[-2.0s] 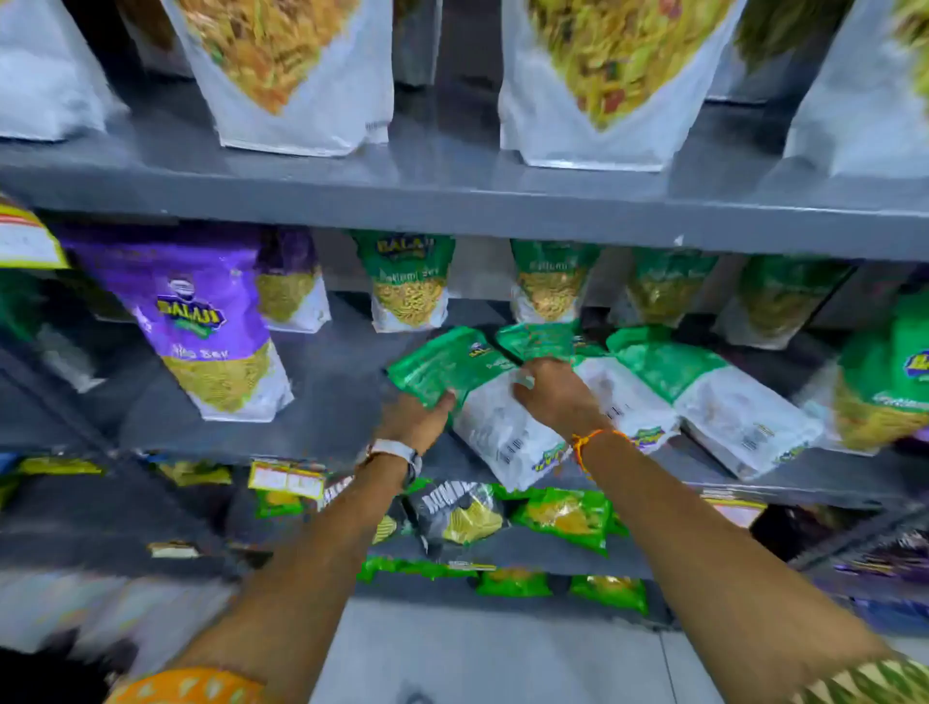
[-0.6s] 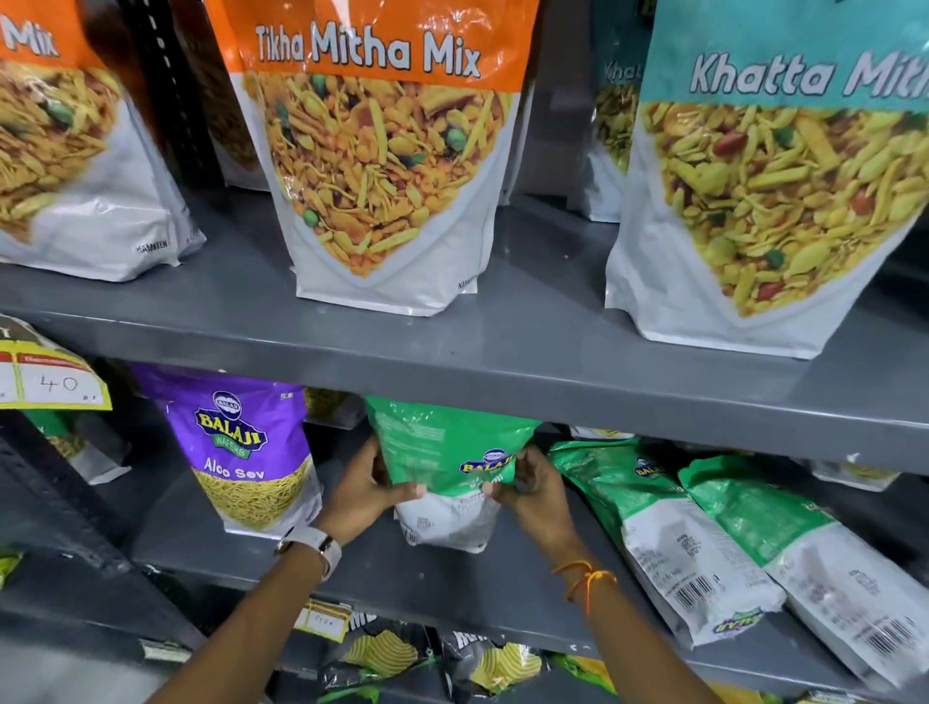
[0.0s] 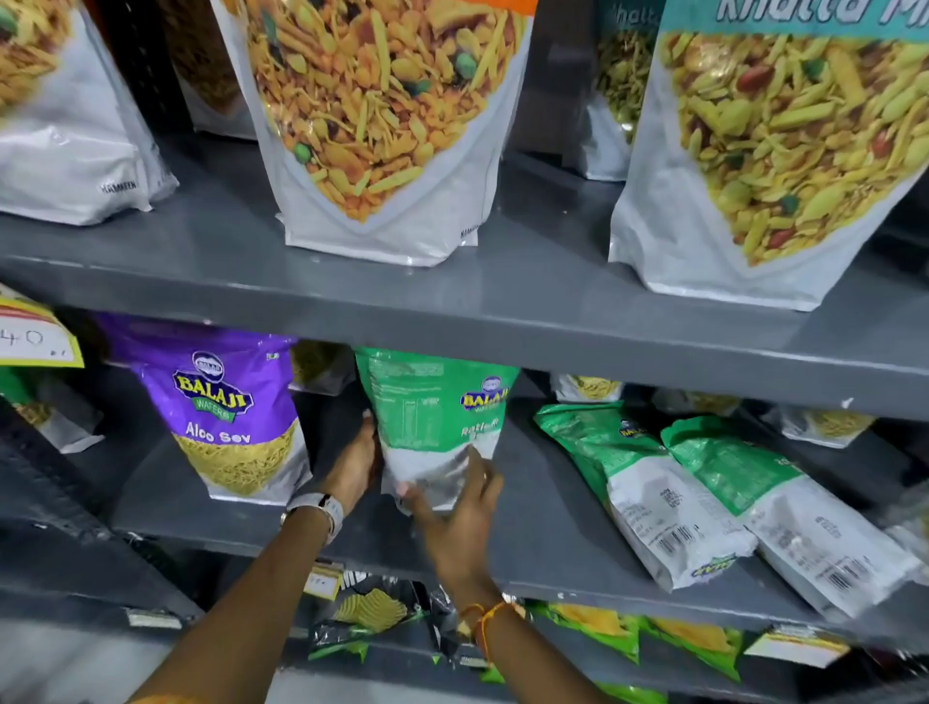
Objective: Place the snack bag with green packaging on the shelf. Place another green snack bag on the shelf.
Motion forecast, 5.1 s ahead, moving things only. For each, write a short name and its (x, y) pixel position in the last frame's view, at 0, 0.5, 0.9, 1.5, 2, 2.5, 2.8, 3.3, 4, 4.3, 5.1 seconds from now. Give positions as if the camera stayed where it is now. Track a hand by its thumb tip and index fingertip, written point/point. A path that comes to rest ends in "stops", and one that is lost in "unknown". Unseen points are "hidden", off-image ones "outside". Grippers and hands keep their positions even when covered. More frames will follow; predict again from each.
green Balaji Ratlami Sev bag: (433, 421) (434, 425) (427, 420) (419, 418) (403, 429) stops
green Balaji Ratlami Sev bag: (649, 494) (649, 494) (649, 494) (649, 494) (629, 488) (635, 494) (606, 473) (620, 450) (609, 447) stops
left hand: (373, 404)/(399, 413) (373, 446)/(380, 433) (393, 447)/(390, 425) (384, 457)/(379, 433) (504, 499)/(503, 538) (675, 493)/(642, 508) (628, 511)/(617, 500) (593, 476)/(587, 454) (603, 500)/(587, 467) (620, 510)/(606, 501) (598, 458)/(567, 464)
right hand: (402, 485)/(460, 443) (420, 475)/(467, 435) (440, 475)/(447, 440) (458, 466)/(460, 457) (640, 436)/(646, 435) (692, 485)/(691, 493) (676, 486)/(673, 480) (649, 454)/(673, 422) (622, 505)/(653, 468) (631, 496)/(649, 462) (636, 499)/(641, 457)

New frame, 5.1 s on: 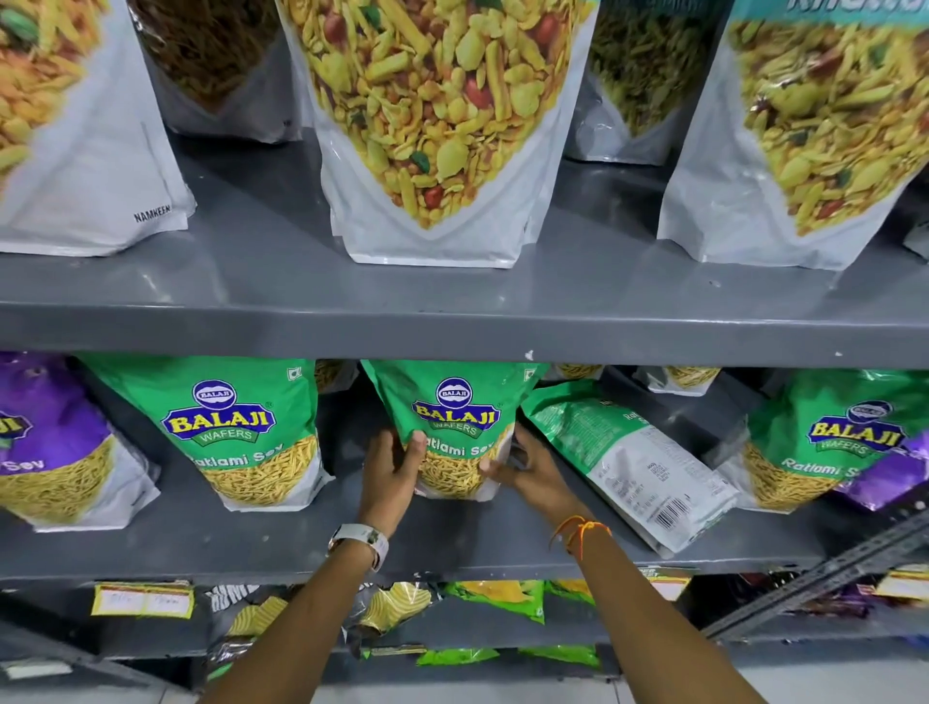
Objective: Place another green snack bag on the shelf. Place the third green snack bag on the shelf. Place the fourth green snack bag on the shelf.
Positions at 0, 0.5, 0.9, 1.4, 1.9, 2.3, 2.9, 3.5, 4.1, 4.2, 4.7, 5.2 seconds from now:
green Balaji Ratlami Sev bag: (631, 464) (631, 464) (625, 461) (625, 442) (611, 425) (620, 424) (622, 428) (609, 424) (619, 420) stops
green Balaji Ratlami Sev bag: (827, 440) (827, 440) (827, 440) (827, 440) (827, 440) (827, 440) (827, 440) (827, 440) (827, 440) (827, 440) (796, 433) (805, 436)
left hand: (426, 432)/(416, 442) (408, 443)/(404, 446) (631, 461)/(618, 498) (645, 473)/(614, 456) (605, 462)/(558, 418) (588, 423)/(564, 420) (621, 439)/(553, 397) (635, 459)/(562, 424) (769, 517)/(717, 482) (805, 500)/(717, 449) (774, 475)/(721, 436) (772, 479)/(728, 440)
right hand: (477, 467)/(490, 426) (515, 453)/(540, 414) (666, 432)/(669, 444) (662, 438)/(677, 439) (649, 454)/(668, 423) (603, 488)/(644, 441) (620, 476)/(630, 432) (623, 461)/(617, 432) (817, 471)/(829, 479) (818, 474)/(842, 468) (785, 462)/(814, 445) (793, 469)/(821, 452)

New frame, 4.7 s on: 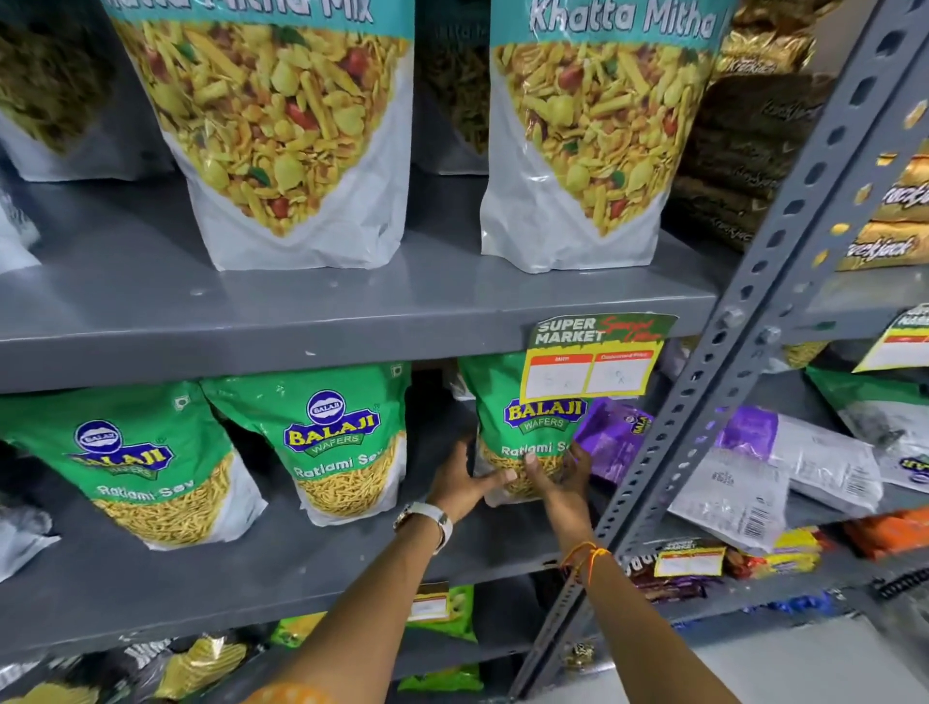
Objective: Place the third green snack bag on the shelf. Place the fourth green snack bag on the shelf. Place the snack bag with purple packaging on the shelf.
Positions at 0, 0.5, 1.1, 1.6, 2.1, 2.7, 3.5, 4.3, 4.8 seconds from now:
green Balaji Ratlami Sev bag: (17, 537) (17, 537) (17, 537) (17, 537) (17, 537) (17, 537) (17, 537) (17, 537) outside
green Balaji Ratlami Sev bag: (131, 462) (131, 462) (131, 462) (131, 462) (131, 462) (131, 462) (152, 458) (157, 470) (157, 470)
green Balaji Ratlami Sev bag: (331, 438) (331, 438) (331, 438) (347, 434) (360, 441) (375, 441) stops
left hand: (514, 473)/(483, 439) (514, 477)/(490, 442) (341, 505)/(278, 484) (350, 503)/(335, 482) (359, 520)/(344, 492) (178, 538)/(131, 543) (161, 531)/(162, 501) outside outside
right hand: (525, 459)/(564, 437) (525, 465)/(562, 444) (375, 504)/(411, 461) (377, 493)/(396, 465) (392, 506)/(416, 492) (220, 560)/(250, 522) (192, 525)/(234, 488) outside/(56, 616) outside

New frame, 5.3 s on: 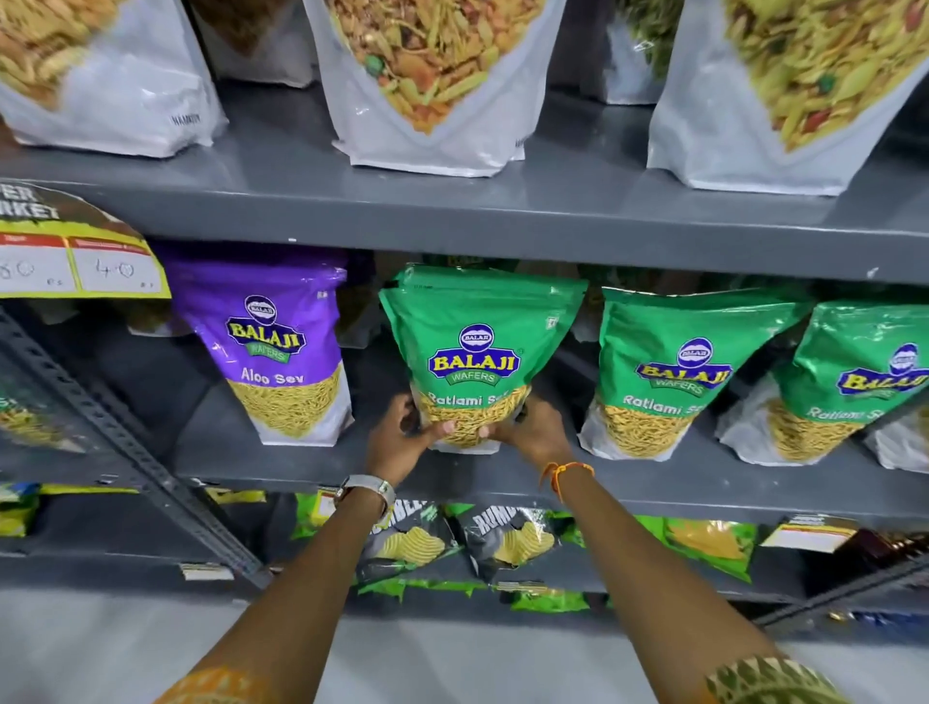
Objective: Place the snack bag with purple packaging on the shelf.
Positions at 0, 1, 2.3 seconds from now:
purple Balaji Aloo Sev bag: (271, 345) (284, 346) (312, 352)
left hand: (455, 422)/(427, 406) (277, 406)/(244, 390) (278, 399)/(270, 382)
right hand: (479, 428)/(496, 400) (333, 421)/(366, 389) (292, 413)/(325, 389)

